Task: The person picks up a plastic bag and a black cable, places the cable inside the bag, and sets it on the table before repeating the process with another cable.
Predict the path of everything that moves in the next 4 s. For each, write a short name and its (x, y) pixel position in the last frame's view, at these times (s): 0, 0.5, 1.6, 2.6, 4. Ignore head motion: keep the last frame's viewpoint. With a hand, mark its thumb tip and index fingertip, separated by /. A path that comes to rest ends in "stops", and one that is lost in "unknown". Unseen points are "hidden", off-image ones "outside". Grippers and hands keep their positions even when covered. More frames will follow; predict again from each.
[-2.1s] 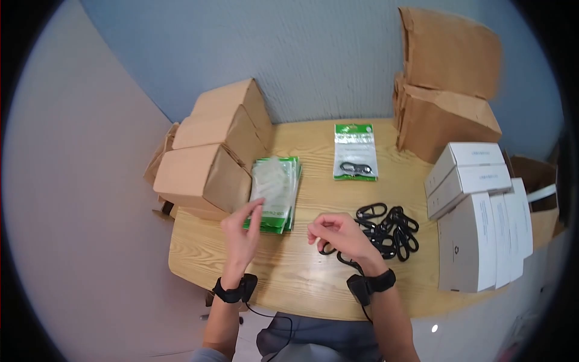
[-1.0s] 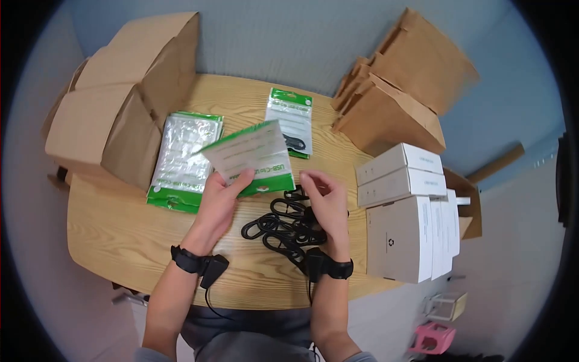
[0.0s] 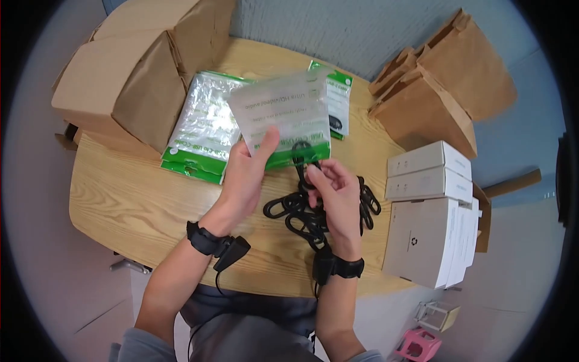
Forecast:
clear plastic bag with green header: (282, 118) (291, 127) (285, 133) (278, 126) (330, 160)
coiled black cable: (303, 163) (303, 161) (300, 150) (289, 130) (319, 151)
left hand: (272, 130)/(281, 127) (288, 144)/(290, 135) (303, 156)/(292, 133) (302, 152)/(295, 135) (308, 157)/(291, 114)
right hand: (309, 172)/(309, 167) (312, 170)/(310, 171) (320, 169)/(319, 155) (313, 171)/(312, 154) (367, 166)/(369, 164)

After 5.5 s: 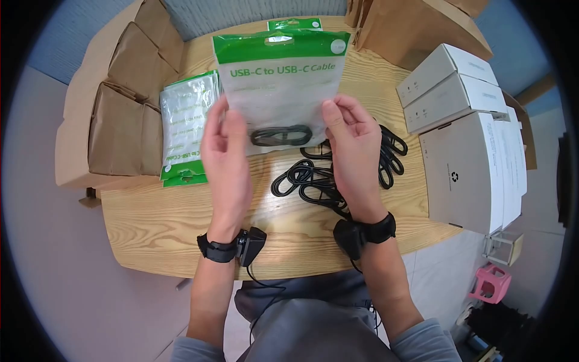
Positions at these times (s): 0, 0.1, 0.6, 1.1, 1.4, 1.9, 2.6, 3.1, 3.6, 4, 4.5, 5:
clear plastic bag with green header: (280, 91) (280, 91) (266, 88) (288, 80) (287, 79) (292, 90) (259, 96) (313, 158) (304, 40) (292, 53) (308, 47) (299, 50)
coiled black cable: (281, 136) (285, 137) (280, 134) (293, 125) (295, 125) (292, 133) (276, 114) hidden hidden hidden hidden hidden
left hand: (224, 111)/(234, 100) (246, 115)/(261, 111) (238, 113)/(255, 107) (262, 117)/(271, 117) (266, 113)/(274, 122) (263, 116)/(270, 115) (238, 124)/(241, 124) (260, 117)/(276, 112) (288, 40)/(276, 20) (280, 54)/(259, 38) (289, 60)/(272, 39) (301, 87)/(285, 59)
right hand: (328, 105)/(323, 99) (330, 103)/(324, 95) (313, 113)/(308, 109) (323, 107)/(318, 102) (328, 107)/(323, 101) (323, 108)/(314, 103) (329, 105)/(302, 122) (350, 116)/(347, 87) (360, 90)/(357, 78) (354, 91)/(346, 85) (327, 79)/(339, 66) (342, 78)/(347, 64)

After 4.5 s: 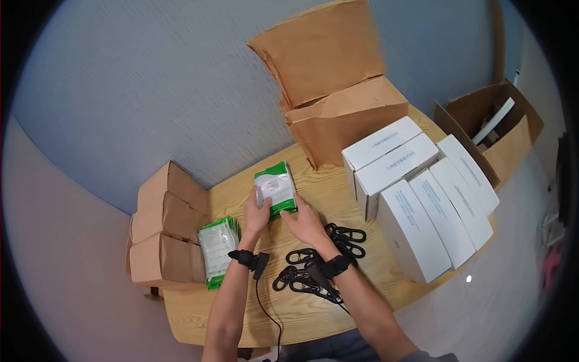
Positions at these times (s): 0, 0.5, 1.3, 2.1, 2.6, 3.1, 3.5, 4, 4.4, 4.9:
clear plastic bag with green header: (218, 251) (218, 251) (213, 253) (259, 235) (244, 229) (241, 230) (240, 231) (241, 234) (244, 235) (244, 240)
coiled black cable: (285, 274) (285, 274) (285, 274) (285, 274) (276, 265) (261, 269) (261, 258) (263, 245) stops
left hand: (269, 199)/(255, 186) (263, 228)/(253, 212) (214, 271)/(209, 259) (257, 254)/(264, 247) (243, 249)/(248, 244) (242, 249)/(249, 245) (241, 248)/(249, 243) (248, 250)/(249, 240) (254, 251)/(250, 240) (260, 255)/(253, 242)
right hand: (284, 213)/(295, 196) (282, 216)/(287, 202) (255, 264)/(252, 261) (271, 244)/(271, 240) (278, 275)/(278, 263) (265, 270)/(269, 264) (266, 260)/(269, 257) (272, 251)/(274, 243) stops

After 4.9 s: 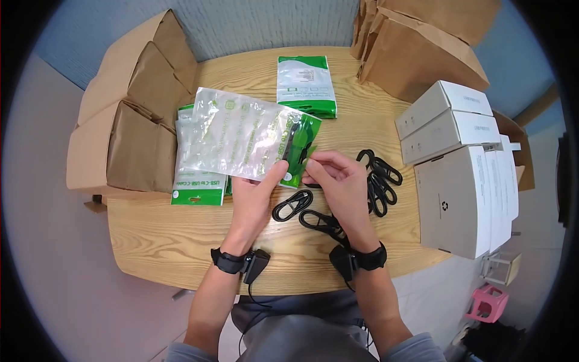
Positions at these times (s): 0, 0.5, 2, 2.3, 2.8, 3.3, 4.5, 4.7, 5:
clear plastic bag with green header: (251, 137) (251, 137) (260, 143) (262, 144) (261, 144) (268, 142) stops
left hand: (284, 166)/(272, 142) (284, 164)/(273, 146) (293, 169)/(283, 148) (292, 172)/(279, 146) (295, 170)/(285, 149) (282, 162)/(284, 147) unknown

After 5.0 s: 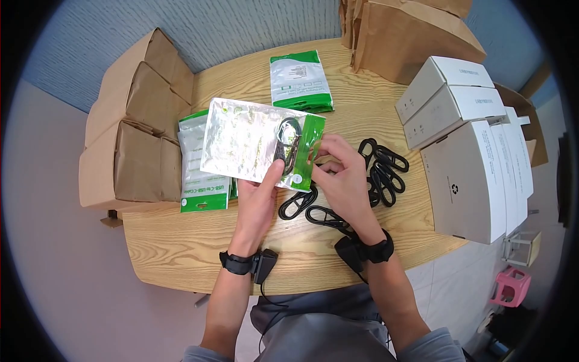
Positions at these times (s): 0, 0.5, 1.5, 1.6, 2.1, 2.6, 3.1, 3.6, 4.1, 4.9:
clear plastic bag with green header: (261, 144) (267, 144) (268, 137) (300, 131) (299, 141) (266, 119) (274, 123) (270, 122) (272, 120) (261, 151)
coiled black cable: (287, 146) (289, 145) (288, 132) (321, 124) (302, 166) (286, 140) (289, 145) (287, 142) (281, 144) (271, 159)
left hand: (278, 163)/(269, 142) (284, 165)/(274, 144) (263, 162)/(265, 144) (251, 158)/(258, 135) (277, 165)/(270, 142) (258, 156)/(258, 143) (271, 161)/(269, 142) (279, 164)/(267, 141) (282, 167)/(272, 143) (282, 173)/(278, 159)
right hand: (306, 164)/(308, 146) (303, 167)/(306, 152) (318, 147)/(314, 137) (357, 129)/(350, 118) (327, 139)/(333, 111) (310, 153)/(310, 141) (303, 163)/(303, 152) (304, 159)/(306, 142) (306, 162)/(307, 154) (301, 164)/(299, 153)

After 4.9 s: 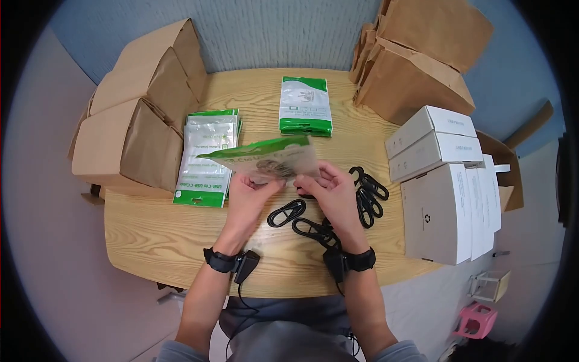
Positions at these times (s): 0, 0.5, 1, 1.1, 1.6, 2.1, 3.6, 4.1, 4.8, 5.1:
clear plastic bag with green header: (267, 159) (279, 135) (276, 142) (277, 141) (284, 145) (275, 141) (276, 138) (275, 140) (278, 144) (291, 130)
coiled black cable: (275, 168) (282, 153) (281, 160) (285, 160) (302, 168) (297, 158) (294, 173) (291, 176) (287, 180) (298, 170)
left hand: (282, 183)/(280, 170) (283, 179)/(280, 168) (248, 157)/(251, 151) (256, 159)/(257, 153) (271, 166)/(271, 162) (260, 162)/(259, 156) (271, 166)/(271, 157) (271, 168)/(272, 173) (262, 162)/(271, 163) (277, 164)/(274, 151)
right hand: (302, 177)/(300, 168) (298, 181)/(295, 172) (307, 174)/(301, 169) (312, 168)/(306, 166) (333, 158)/(321, 154) (310, 168)/(300, 161) (321, 161)/(313, 156) (317, 166)/(311, 160) (311, 167)/(307, 157) (322, 163)/(315, 156)

